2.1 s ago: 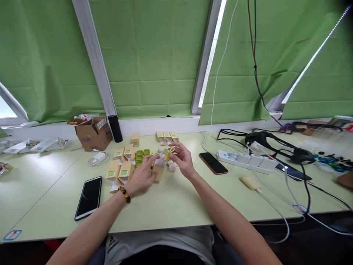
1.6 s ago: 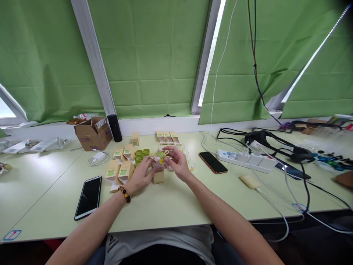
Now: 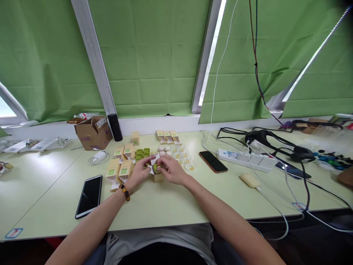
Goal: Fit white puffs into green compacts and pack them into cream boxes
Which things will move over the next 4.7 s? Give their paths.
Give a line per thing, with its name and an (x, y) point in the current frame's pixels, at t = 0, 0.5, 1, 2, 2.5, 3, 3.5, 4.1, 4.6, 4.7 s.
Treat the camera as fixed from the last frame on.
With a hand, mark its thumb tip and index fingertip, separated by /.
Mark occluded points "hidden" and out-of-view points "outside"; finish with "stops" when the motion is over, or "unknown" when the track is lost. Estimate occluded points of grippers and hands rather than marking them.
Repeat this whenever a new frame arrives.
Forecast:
left hand: (149, 169)/(156, 158) (149, 170)/(156, 158) (149, 169)/(156, 158) (152, 168)/(152, 159) (153, 168)/(152, 167) (147, 168)/(152, 166) (151, 172)/(152, 174) (147, 174)/(153, 175) (145, 168)/(148, 171) (145, 168)/(149, 170)
right hand: (159, 168)/(159, 167) (158, 168)/(159, 170) (159, 163)/(157, 164) (159, 165)/(161, 158) (161, 169)/(159, 164) (160, 170)/(160, 169) (161, 173)/(160, 173) (161, 175)/(161, 176) (166, 168)/(166, 166) (166, 167)/(166, 165)

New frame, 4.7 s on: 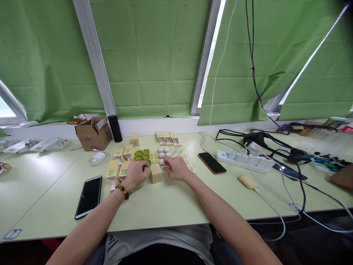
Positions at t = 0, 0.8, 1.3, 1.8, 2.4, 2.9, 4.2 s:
cream box with green label: (156, 174) (156, 173) (156, 174) (156, 171) (146, 137) stops
left hand: (145, 169)/(148, 171) (146, 169)/(148, 172) (155, 177)/(159, 164) (153, 173)/(160, 164) (143, 139)/(147, 132) (145, 144)/(147, 138) (154, 141)/(148, 140)
right hand: (165, 168)/(166, 166) (164, 166)/(165, 167) (166, 162)/(167, 162) (167, 162)/(167, 162) (166, 161)/(167, 161) (164, 162)/(165, 163) (161, 165)/(163, 167)

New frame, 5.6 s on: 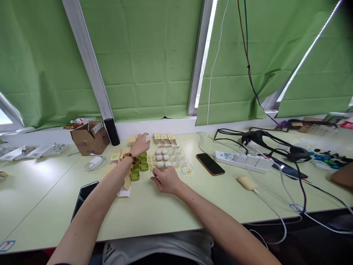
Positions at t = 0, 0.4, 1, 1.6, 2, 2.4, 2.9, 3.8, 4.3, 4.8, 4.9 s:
green square compact shell: (135, 176) (135, 176) (135, 176) (143, 162) (145, 158) (146, 161) (149, 165) (151, 164) (143, 162) (147, 164) (146, 163)
left hand: (150, 140)/(148, 136) (136, 165)/(135, 163) (133, 179)/(133, 174) (144, 162)/(144, 161) (143, 159)/(146, 156) (144, 163)/(145, 159) (151, 172)/(148, 159) (151, 170)/(149, 159) (148, 166)/(143, 156) (150, 168)/(148, 158) (150, 168)/(147, 158)
right hand: (154, 178)/(156, 176) (150, 187)/(152, 186) (150, 187)/(152, 186) (151, 187)/(151, 185) (151, 186)/(152, 185) (155, 169)/(156, 171) (155, 169)/(156, 161) (153, 170)/(154, 161) (157, 175)/(152, 174) stops

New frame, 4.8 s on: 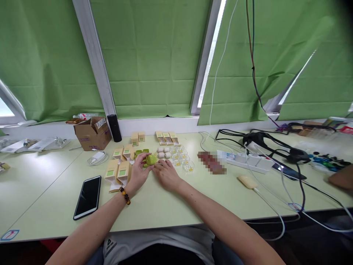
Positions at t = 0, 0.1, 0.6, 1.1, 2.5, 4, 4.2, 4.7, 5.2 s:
green square compact shell: (151, 160) (150, 159) (148, 157) (146, 155) (155, 162) (157, 165) (157, 165) (154, 159) (157, 163)
left hand: (153, 165)/(151, 155) (153, 164)/(150, 154) (151, 162)/(146, 152) (149, 160)/(146, 152) (152, 162)/(155, 155) (157, 168)/(157, 160) (157, 167)/(157, 159) (156, 164)/(150, 156) (153, 163)/(151, 161)
right hand: (159, 173)/(153, 171) (158, 173)/(154, 171) (161, 171)/(151, 165) (162, 166)/(156, 163) (162, 163)/(160, 161) (160, 165)/(157, 167) (160, 164)/(158, 167) (155, 168)/(158, 155) (154, 168)/(157, 158)

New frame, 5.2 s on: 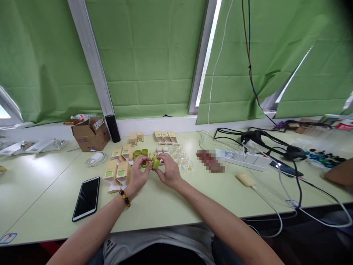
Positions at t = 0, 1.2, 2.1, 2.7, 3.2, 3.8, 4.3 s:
left hand: (151, 163)/(150, 161) (147, 160)/(147, 155) (153, 166)/(153, 156) (152, 166)/(152, 156) (153, 166)/(152, 156) (153, 166)/(150, 153) (156, 169)/(156, 157)
right hand: (153, 168)/(156, 158) (157, 164)/(158, 154) (157, 165)/(153, 162) (156, 165)/(153, 162) (157, 165)/(153, 164) (162, 156)/(160, 155) (160, 156)/(156, 165)

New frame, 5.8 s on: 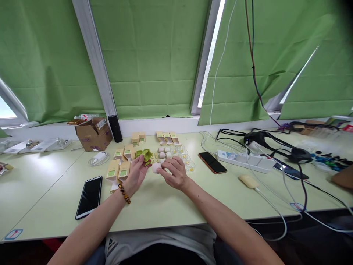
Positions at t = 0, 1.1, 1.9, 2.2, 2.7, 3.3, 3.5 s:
green square compact shell: (147, 156) (152, 159) (154, 160) (155, 160) (152, 160) stops
white puff: (157, 168) (159, 160) (160, 161) (160, 161) (156, 161) (155, 165) (155, 165)
left hand: (143, 155)/(146, 156) (150, 163)/(149, 153) (155, 166)/(153, 156) (157, 168)/(154, 156) (156, 167)/(152, 155) (157, 164)/(158, 158) (157, 164)/(157, 158)
right hand: (162, 168)/(157, 170) (160, 161)/(161, 157) (159, 159)/(159, 160) (159, 159)/(159, 160) (157, 161)/(156, 163) (157, 167)/(153, 161) (157, 168)/(153, 162)

